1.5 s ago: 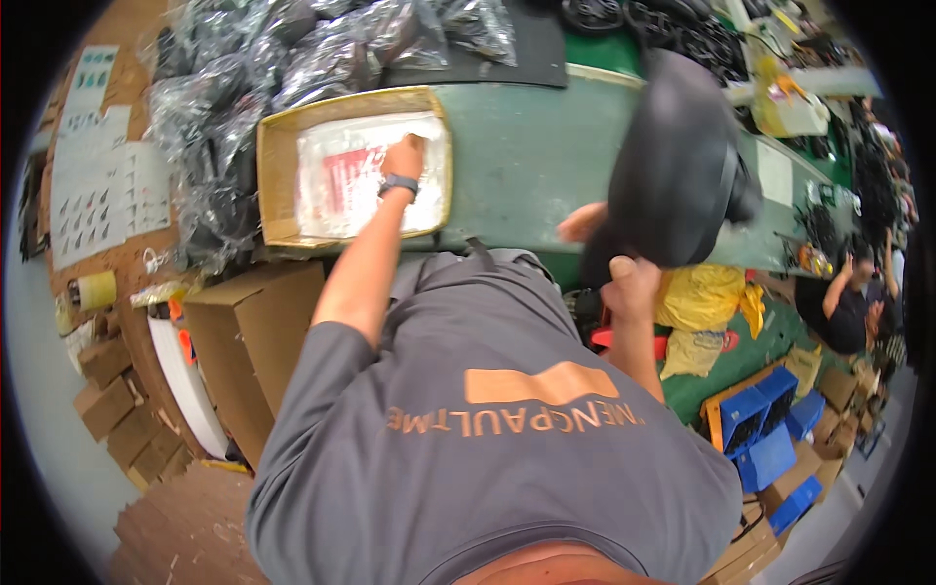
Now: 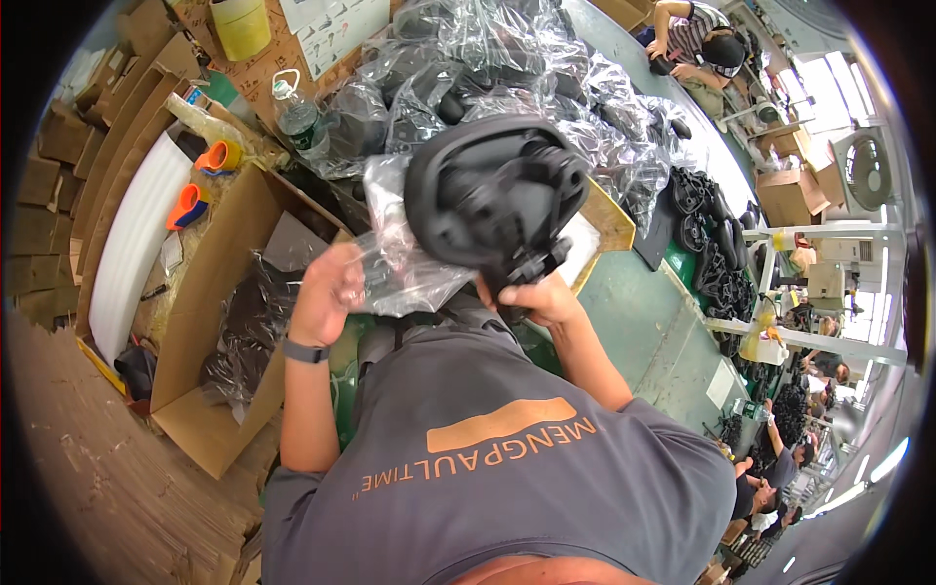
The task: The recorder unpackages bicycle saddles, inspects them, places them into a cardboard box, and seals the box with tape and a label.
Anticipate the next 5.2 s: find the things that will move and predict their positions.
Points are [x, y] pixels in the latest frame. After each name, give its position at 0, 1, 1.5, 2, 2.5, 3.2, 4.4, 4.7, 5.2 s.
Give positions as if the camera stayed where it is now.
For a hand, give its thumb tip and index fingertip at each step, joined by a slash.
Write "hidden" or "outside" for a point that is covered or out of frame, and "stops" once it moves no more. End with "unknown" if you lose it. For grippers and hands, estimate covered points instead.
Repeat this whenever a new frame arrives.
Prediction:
black bicycle saddle: [494, 202] [188, 244] [203, 314] [305, 249] [326, 238] [297, 224] [288, 230] hidden hidden
clear plastic bag: [398, 263] [192, 240] [207, 312] [305, 249] [326, 238] [297, 224] [288, 230] hidden hidden
white foam sheet: [132, 241] [132, 241] [132, 241] [132, 241] [132, 241] [132, 241] [190, 256] [251, 298] [258, 261]
left hand: [342, 249]/[358, 251] [215, 268]/[226, 250] [249, 332]/[242, 319] [319, 248]/[328, 241] [351, 241]/[324, 270] [316, 227]/[300, 228] [230, 272]/[232, 275] [288, 310]/[286, 305] [287, 247]/[293, 258]
right hand: [500, 300]/[481, 260] [485, 76]/[482, 48] [505, 33]/[521, 26] [529, 69]/[537, 72] [500, 117]/[510, 128] [503, 104]/[538, 118] [485, 301]/[491, 304] [475, 293]/[482, 302] [490, 248]/[486, 242]

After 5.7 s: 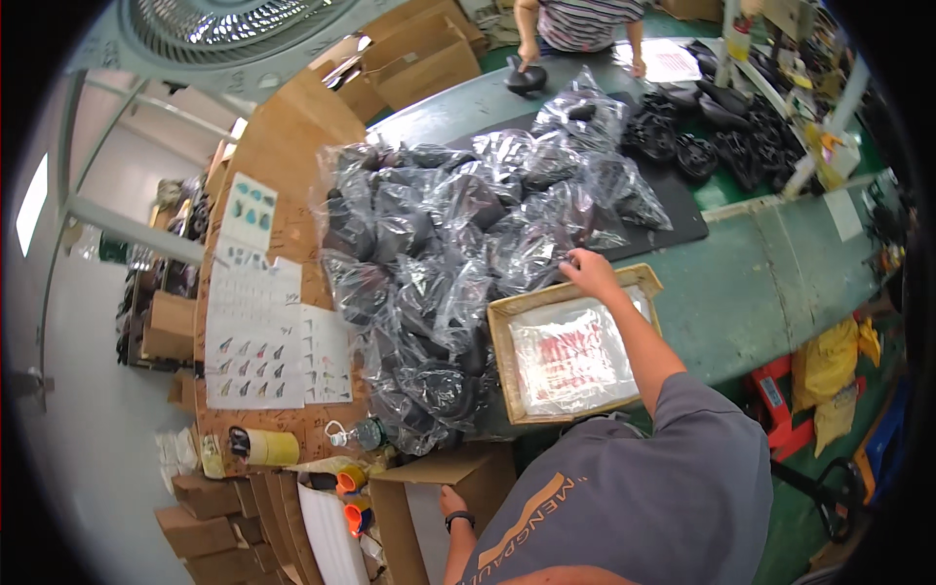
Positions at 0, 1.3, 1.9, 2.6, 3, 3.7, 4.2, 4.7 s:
white foam sheet: [430, 526] [444, 532] [441, 526] [440, 535] [431, 527] [435, 514] [429, 494] [425, 504]
black bicycle saddle: [526, 79] [526, 79] [526, 79] [569, 129] [567, 184] [565, 218] [665, 239] [678, 201]
left hand: [440, 483]/[448, 488] [446, 477]/[454, 481] [445, 480]/[454, 485] [451, 485]/[459, 492] [448, 484]/[455, 492] [448, 478]/[454, 482] [449, 473]/[456, 477] [464, 485]/[445, 488]
right hand: [564, 264]/[573, 253] [622, 110]/[589, 110] [629, 116]/[602, 117] [588, 123]/[583, 127] [637, 209]/[622, 174] [650, 330]/[651, 247] [732, 391]/[733, 304] [805, 255]/[778, 209]

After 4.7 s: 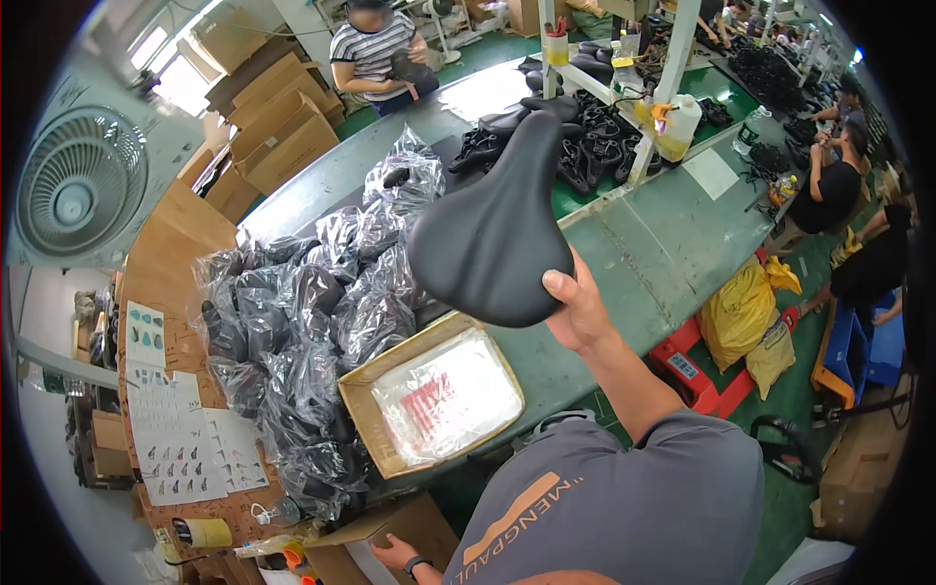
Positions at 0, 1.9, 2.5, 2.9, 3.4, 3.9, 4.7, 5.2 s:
white foam sheet: [371, 563] [407, 571] stops
black bicycle saddle: [494, 234] [556, 356] [509, 313] [530, 316] [450, 383] [425, 488] outside outside
clear plastic bag: hidden [448, 402] [450, 395] [445, 394] [417, 421] [454, 535] outside outside
left hand: [384, 538]/[370, 544] [503, 379]/[496, 383] [478, 377]/[484, 384] [459, 371]/[463, 375] [488, 420]/[492, 418] [418, 560]/[421, 555] outside/[390, 584] outside
right hand: [551, 273]/[529, 229] [578, 367]/[576, 381] [534, 361]/[538, 353] [555, 363]/[551, 343] [514, 408]/[487, 402] [492, 491]/[454, 484] outside [319, 382]/[319, 338]

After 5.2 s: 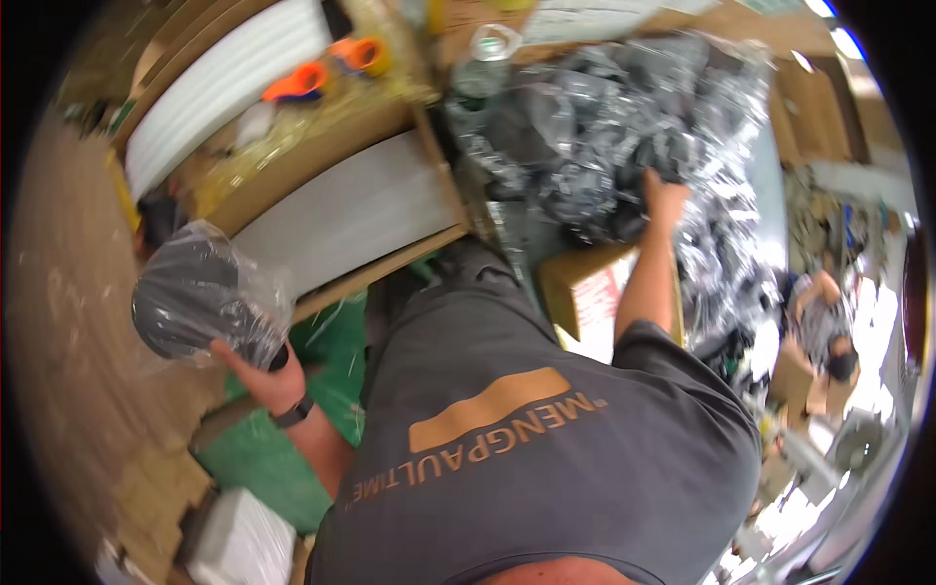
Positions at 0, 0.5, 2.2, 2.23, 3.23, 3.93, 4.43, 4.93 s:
black bicycle saddle: [205, 300] [203, 301] [253, 278] stops
clear plastic bag: [214, 300] [203, 300] [253, 278] stops
plastic-wrapped black saddle: [529, 120] [529, 120] [524, 105] [527, 104] [326, 180] [283, 267] [275, 262] [298, 240]
plastic-wrapped black saddle: hidden hidden [592, 97] [592, 97] [610, 111] [355, 206] [325, 203] [317, 208]
left hand: [237, 344]/[221, 326] [210, 345]/[195, 328] [420, 185]/[411, 142] [438, 173]/[429, 127] [342, 259]/[316, 231] [301, 238]/[313, 239] [285, 234]/[293, 215] [338, 255]/[313, 225]
right hand: [645, 170]/[687, 188] [628, 177]/[614, 175] [511, 144]/[530, 125] [510, 154]/[525, 128] [621, 155]/[668, 124] [405, 237]/[408, 236] [341, 236]/[352, 241] [516, 169]/[530, 133]

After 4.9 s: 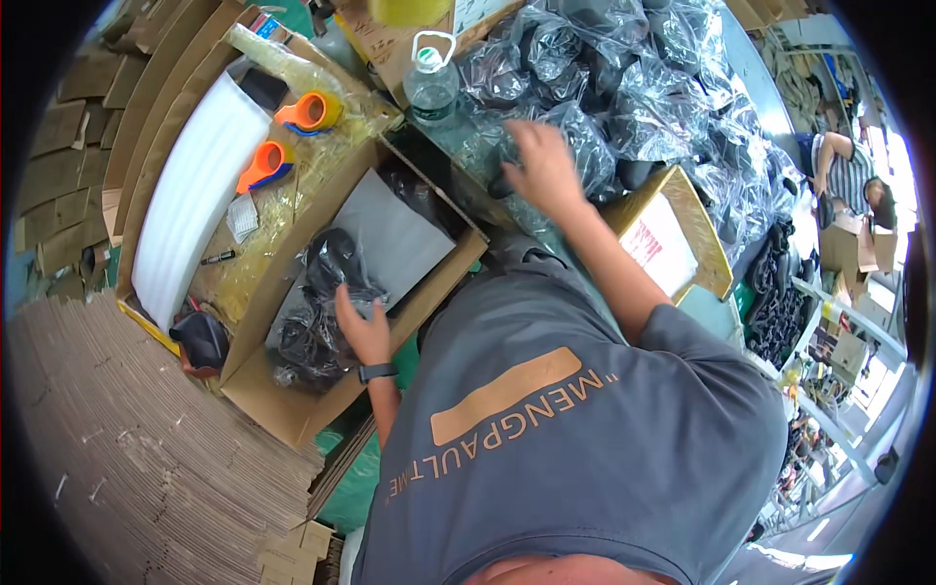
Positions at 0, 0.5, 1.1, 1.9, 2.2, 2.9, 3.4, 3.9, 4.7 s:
plastic-wrapped black saddle: [329, 325] [329, 325] [304, 347] [317, 339] [317, 339] [317, 339] [317, 339] [317, 339] hidden
plastic-wrapped black saddle: [336, 263] [336, 263] [336, 263] [365, 251] [347, 256] [347, 256] [347, 256] [347, 256] hidden
plastic-wrapped black saddle: [567, 154] [557, 157] [398, 237] [299, 328] [299, 328] [299, 328] hidden hidden hidden
long cardboard box: [354, 292] [354, 292] [354, 292] [341, 306] [347, 301] [355, 303] [334, 294] [322, 304] [341, 295]
left hand: [376, 302]/[341, 285] [459, 258]/[446, 231] [366, 315]/[342, 301] [385, 267]/[347, 257] [295, 318]/[270, 320] [318, 366]/[291, 371] [317, 333]/[277, 315] [338, 275]/[320, 267] [315, 299]/[285, 291]
right hand: [511, 163]/[511, 124] [586, 158]/[572, 112] [426, 253]/[414, 263] [410, 145]/[418, 101] [393, 201]/[409, 160] [407, 254]/[403, 212] [389, 231]/[371, 195] [289, 241]/[251, 220] [345, 294]/[317, 258]

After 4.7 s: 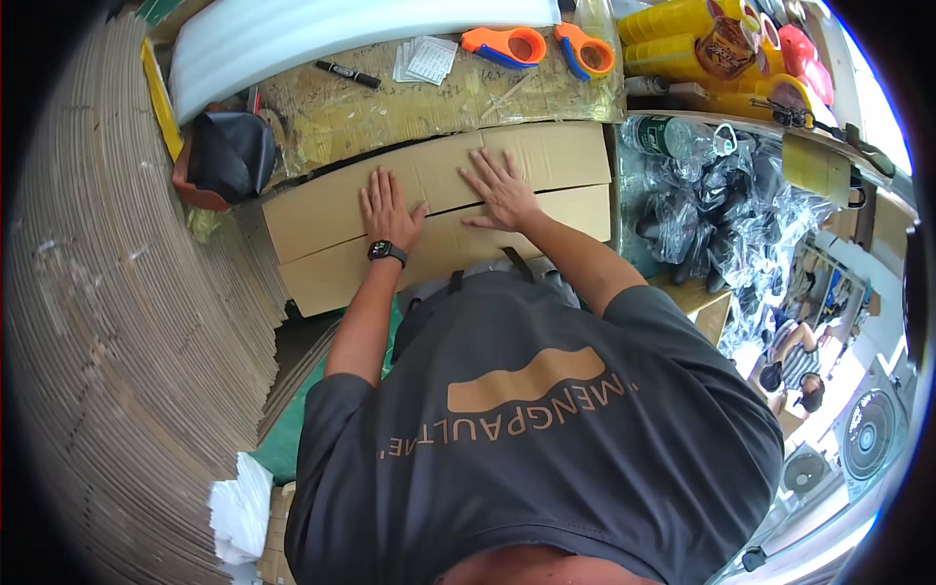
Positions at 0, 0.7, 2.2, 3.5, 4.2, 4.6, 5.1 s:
long cardboard box: [442, 212] [458, 214] [439, 251] [382, 251] [374, 253] [393, 234] [408, 243]
orange and blue tape dispenser: [585, 51] [585, 51] [470, 196] [414, 307] [306, 296] [277, 284] [479, 271]
left hand: [422, 201]/[391, 170] [436, 243]/[431, 167] [450, 248]/[432, 184] [325, 259]/[296, 255] [233, 284]/[232, 271] [243, 277]/[240, 271] [367, 218]/[328, 212]
right hand: [467, 219]/[464, 165] [478, 243]/[478, 204] [456, 184]/[475, 170] [418, 324]/[416, 289] [324, 309]/[302, 292] [284, 300]/[280, 282] [493, 294]/[478, 268]

